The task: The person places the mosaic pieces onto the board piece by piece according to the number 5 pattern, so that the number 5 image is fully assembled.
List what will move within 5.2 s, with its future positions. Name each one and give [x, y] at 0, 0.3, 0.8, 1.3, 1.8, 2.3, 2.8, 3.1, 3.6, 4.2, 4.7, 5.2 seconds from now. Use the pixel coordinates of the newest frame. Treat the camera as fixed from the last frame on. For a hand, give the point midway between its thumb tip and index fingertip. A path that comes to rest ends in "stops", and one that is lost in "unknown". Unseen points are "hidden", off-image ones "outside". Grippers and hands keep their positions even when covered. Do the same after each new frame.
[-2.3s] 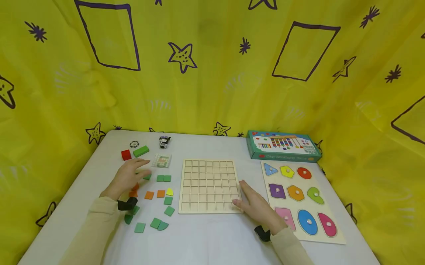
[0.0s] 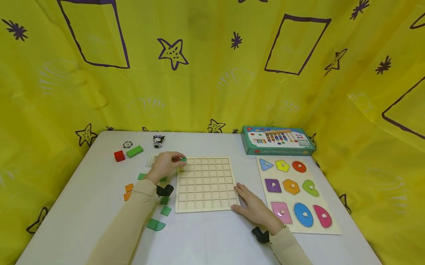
green quarter-circle tile: [183, 160] [195, 162] [199, 166] stops
green square tile: [141, 177] [141, 177] [141, 177] [141, 177] [141, 177] [142, 176] [145, 172] [154, 167] [176, 161] [202, 160] [205, 166] [206, 167]
left hand: [188, 162] [200, 165] [204, 168] [185, 164] [149, 174] [147, 176] [149, 174] [157, 169] [180, 164] [205, 162] stops

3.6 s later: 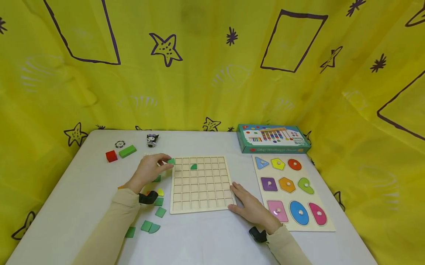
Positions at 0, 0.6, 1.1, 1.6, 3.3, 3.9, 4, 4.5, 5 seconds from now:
green square tile: [171, 161] [197, 160] [201, 165] stops
green square tile: [149, 179] [149, 179] [149, 179] [149, 179] [149, 178] [154, 167] [157, 165] [175, 158] [190, 159]
left hand: [175, 163] [201, 162] [205, 166] [203, 165] [154, 180] [159, 168] [162, 166] [181, 159] [195, 160]

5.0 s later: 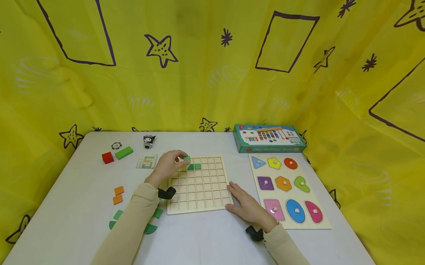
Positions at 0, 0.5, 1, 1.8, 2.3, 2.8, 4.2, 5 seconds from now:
green square tile: [187, 159] [201, 162] [205, 166] stops
green square tile: [154, 179] [154, 179] [154, 179] [154, 179] [154, 179] [156, 172] [211, 164] [212, 166]
left hand: [192, 161] [206, 164] [210, 168] [169, 173] [158, 181] [160, 174] [215, 166] [216, 167]

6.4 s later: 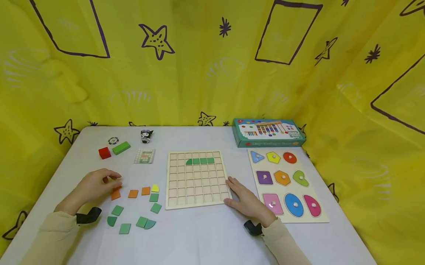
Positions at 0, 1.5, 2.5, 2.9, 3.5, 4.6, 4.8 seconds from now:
orange square tile: [117, 185] [135, 172] [187, 166] stops
left hand: [125, 182] [136, 177] [189, 167] [190, 169] [160, 167] [117, 196] [119, 196]

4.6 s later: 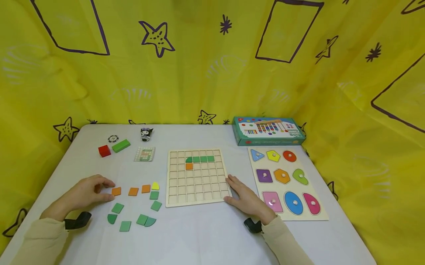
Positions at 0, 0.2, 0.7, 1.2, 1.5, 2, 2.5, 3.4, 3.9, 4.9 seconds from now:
orange square tile: [116, 191] [116, 191] [128, 176] [167, 165] [183, 170] [189, 172] stops
orange square tile: [133, 191] [133, 191] [133, 191] [133, 191] [133, 191] [133, 191] [133, 191] [133, 191] [134, 192] [165, 171]
left hand: [117, 194] [119, 194] [130, 180] [169, 168] [186, 171] [193, 174] [187, 172] [134, 193] [135, 194] [165, 175]

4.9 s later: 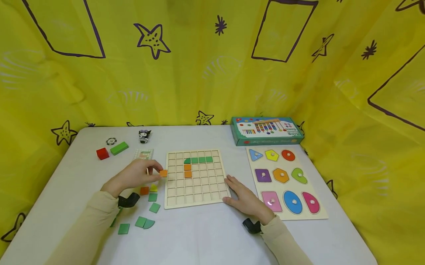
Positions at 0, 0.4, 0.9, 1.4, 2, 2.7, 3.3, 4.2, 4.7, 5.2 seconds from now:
orange square tile: [163, 173] [178, 170] [194, 172] stops
orange square tile: [144, 191] [144, 191] [144, 191] [144, 191] [144, 191] [145, 190] [151, 176] [198, 171] [203, 172] [203, 173]
left hand: [163, 176] [180, 173] [196, 174] [198, 173] [162, 176] [145, 193] [151, 180] [200, 172] [206, 174] [181, 169]

